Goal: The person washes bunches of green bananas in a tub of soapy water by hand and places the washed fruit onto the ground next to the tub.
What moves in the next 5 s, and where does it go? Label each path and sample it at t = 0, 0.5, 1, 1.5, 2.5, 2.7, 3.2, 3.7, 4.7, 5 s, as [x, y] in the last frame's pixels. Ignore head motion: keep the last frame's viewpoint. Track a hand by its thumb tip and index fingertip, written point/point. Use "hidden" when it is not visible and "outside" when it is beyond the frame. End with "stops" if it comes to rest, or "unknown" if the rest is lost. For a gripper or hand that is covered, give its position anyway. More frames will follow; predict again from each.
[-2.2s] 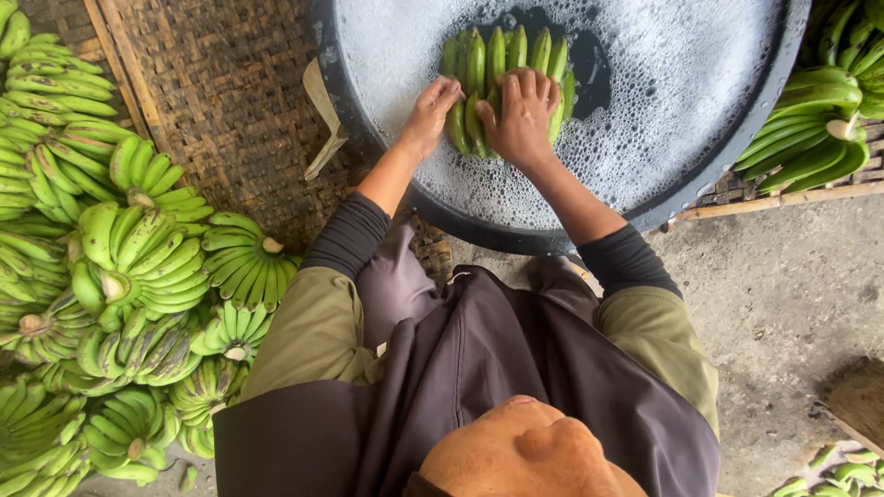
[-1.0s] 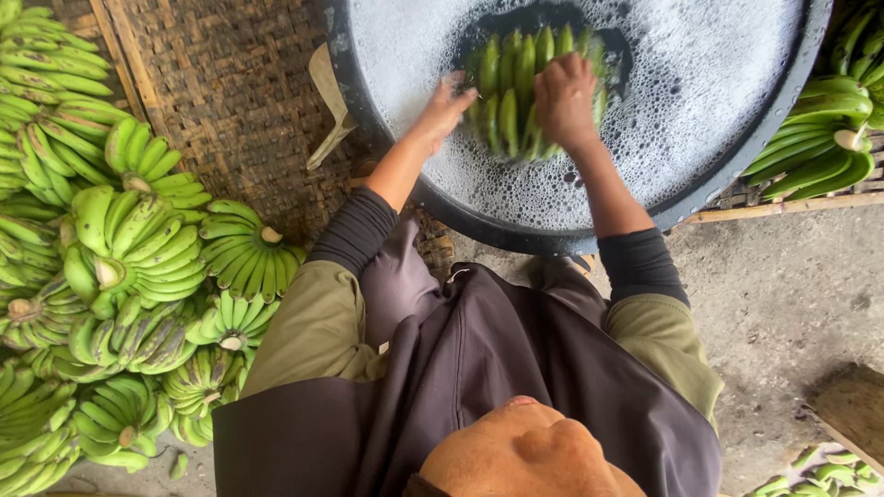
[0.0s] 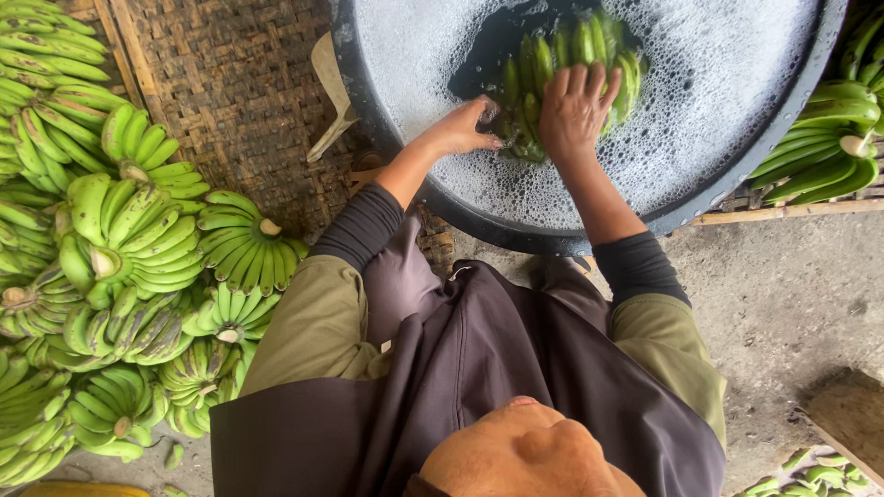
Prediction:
bunch of green bananas: [564, 80] [572, 71] [586, 68] [562, 83] [526, 86] [529, 79] [523, 84] [511, 79] [523, 77] [519, 72]
left hand: [500, 147]/[492, 112] [504, 135]/[495, 112] [500, 106]/[490, 85] [511, 130]/[509, 84] [499, 110]/[500, 100] [497, 117]/[491, 112] [507, 117]/[478, 66] [503, 115]/[469, 65] [501, 114]/[469, 79] [498, 103]/[476, 82]
right hand: [551, 83]/[565, 78] [644, 46]/[647, 47] [603, 87]/[612, 96] [536, 115]/[578, 58] [529, 78]/[549, 68] [532, 84]/[549, 71] [546, 77]/[559, 77] [542, 68]/[567, 50] [538, 88]/[542, 81] [536, 100]/[545, 101]

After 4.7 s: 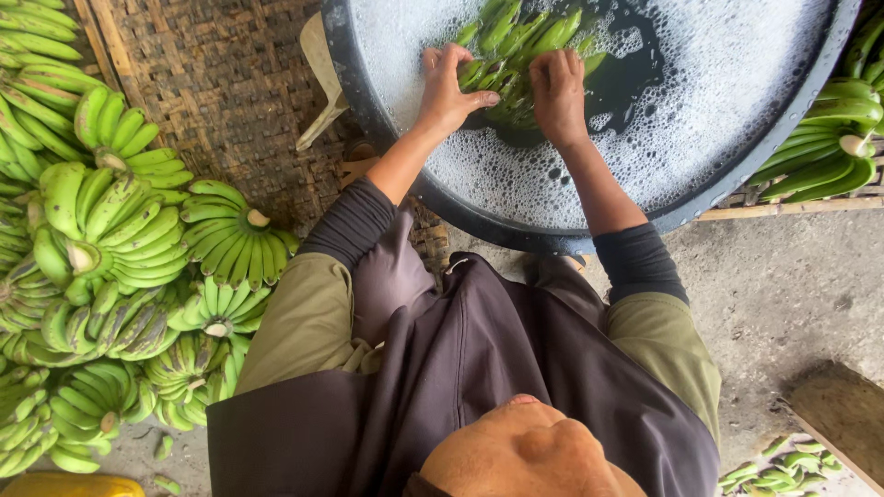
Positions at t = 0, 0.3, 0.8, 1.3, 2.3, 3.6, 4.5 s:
bunch of green bananas: [522, 62] [518, 56] [520, 52] [529, 50] [542, 50] [539, 57] [526, 60]
left hand: [497, 101]/[466, 62] [495, 88]/[473, 66] [497, 84]/[471, 65] [497, 87]/[471, 69] [491, 80]/[490, 68] [502, 126]/[490, 89] [489, 79]/[470, 50]
right hand: [536, 74]/[541, 67] [534, 87]/[543, 88] [531, 76]/[530, 70] [518, 67]/[517, 72] [504, 73]/[511, 45] [503, 100]/[508, 88] [535, 80]/[550, 56]

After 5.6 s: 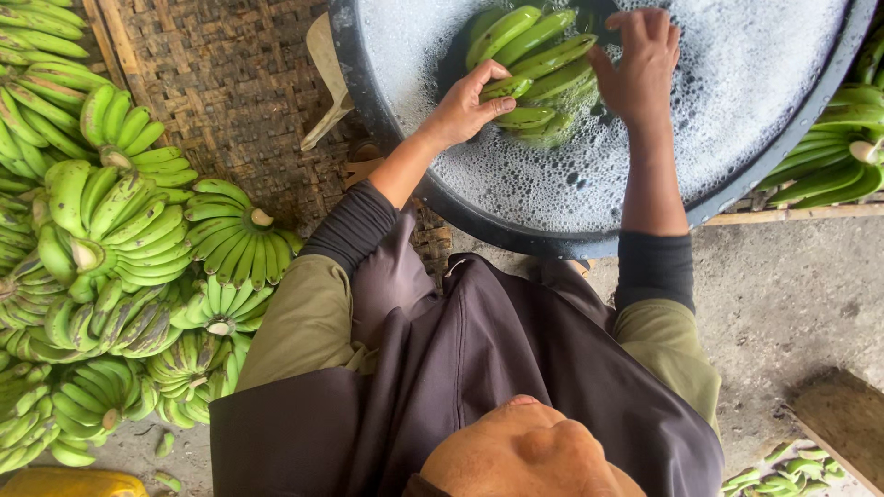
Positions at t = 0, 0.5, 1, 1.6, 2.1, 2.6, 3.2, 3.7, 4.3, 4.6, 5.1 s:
bunch of green bananas: [530, 72] [523, 74] [553, 53] [541, 46] [538, 47] [542, 47] [540, 61] [533, 64] [531, 64] [541, 65] [552, 66]
left hand: [517, 102]/[511, 89] [510, 91]/[487, 66] [519, 114]/[499, 74] [513, 103]/[499, 81] [514, 107]/[503, 82] [503, 103]/[502, 76] [513, 101]/[510, 81] [463, 111]/[474, 108] [474, 105]/[482, 82] [499, 84]/[474, 42] [493, 74]/[446, 32]
right hand: [587, 54]/[605, 28] [556, 49]/[542, 46] [516, 95]/[516, 94] [527, 73]/[520, 73] [522, 93]/[529, 94] [519, 94]/[519, 81] [617, 32]/[611, 19] [577, 89]/[577, 73] [557, 14]/[553, 5] [575, 50]/[579, 47] [634, 20]/[646, 4]

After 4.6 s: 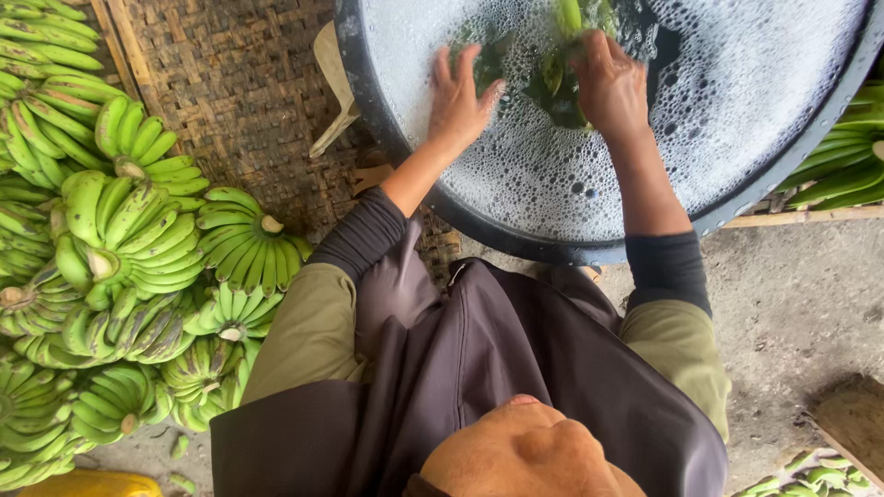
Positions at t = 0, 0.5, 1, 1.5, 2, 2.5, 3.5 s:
bunch of green bananas: [546, 66] [556, 68] [563, 69] [553, 83] [542, 77] [552, 66] [545, 59]
left hand: [504, 86]/[477, 45] [497, 76]/[449, 35] [500, 91]/[474, 63] [519, 73]/[508, 81] [488, 63]/[490, 65] [516, 52]/[519, 41] [505, 51]/[521, 48]
right hand: [580, 51]/[584, 47] [638, 19]/[649, 3] outside [585, 45]/[614, 34] [591, 53]/[609, 34] [559, 66]/[556, 32] [519, 68]/[542, 15]

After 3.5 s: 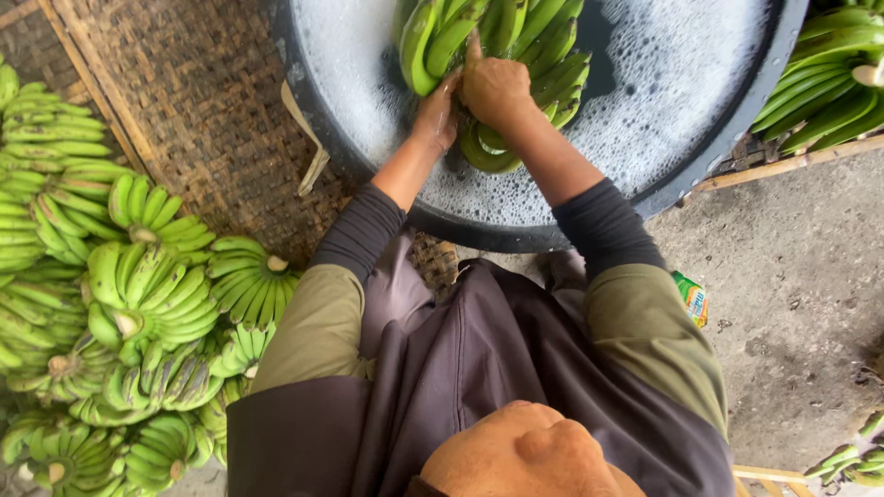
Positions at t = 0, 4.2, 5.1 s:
left hand: [458, 69]/[473, 64] [466, 75]/[470, 74] [473, 75]/[472, 103]
right hand: [472, 81]/[483, 32] [540, 3]/[539, 9] [485, 78]/[510, 62]

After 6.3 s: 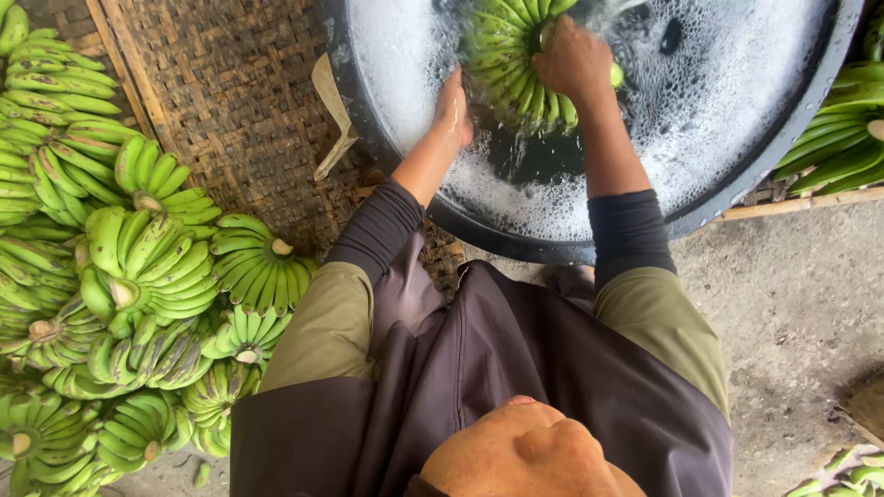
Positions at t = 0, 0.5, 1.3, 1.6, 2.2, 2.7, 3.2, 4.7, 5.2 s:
bunch of green bananas: [532, 62] [538, 77] [539, 73] [522, 75] [562, 81] [593, 72] [548, 72] [523, 99] [602, 59]
left hand: [459, 64]/[488, 63] [459, 58]/[458, 64] [470, 54]/[488, 53] [462, 63]/[482, 75] [495, 75]/[500, 68] [486, 57]/[503, 42] [491, 59]/[496, 65] [485, 189]/[480, 185] [488, 190]/[483, 170]
right hand: [534, 58]/[558, 33] [569, 70]/[582, 63] [559, 34]/[584, 17] [536, 61]/[555, 57] [593, 74]/[608, 73] [655, 33]/[671, 17] [562, 44]/[586, 29] [538, 84]/[570, 68] [622, 67]/[654, 53]

